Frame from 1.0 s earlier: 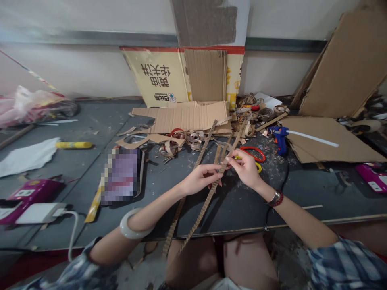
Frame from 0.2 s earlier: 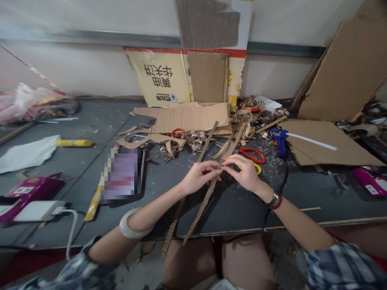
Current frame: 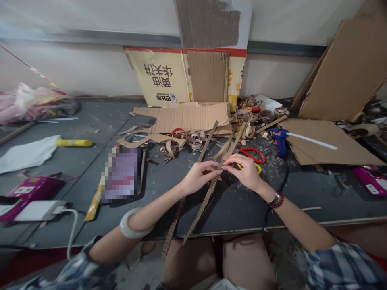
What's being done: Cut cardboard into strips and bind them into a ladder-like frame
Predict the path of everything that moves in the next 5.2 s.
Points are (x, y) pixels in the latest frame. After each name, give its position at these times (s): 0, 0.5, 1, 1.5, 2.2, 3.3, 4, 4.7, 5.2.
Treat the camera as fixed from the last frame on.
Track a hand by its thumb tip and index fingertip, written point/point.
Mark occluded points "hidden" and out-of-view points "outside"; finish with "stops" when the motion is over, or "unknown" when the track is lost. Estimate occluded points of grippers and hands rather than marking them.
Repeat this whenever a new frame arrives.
right hand: (225, 166)/(225, 167) (226, 165)/(225, 167) (226, 166)/(223, 165) (225, 166)/(225, 168) (228, 161)/(227, 163) (231, 159)/(230, 160) (226, 164)/(224, 162) (228, 163)/(227, 164) (228, 162)/(227, 158)

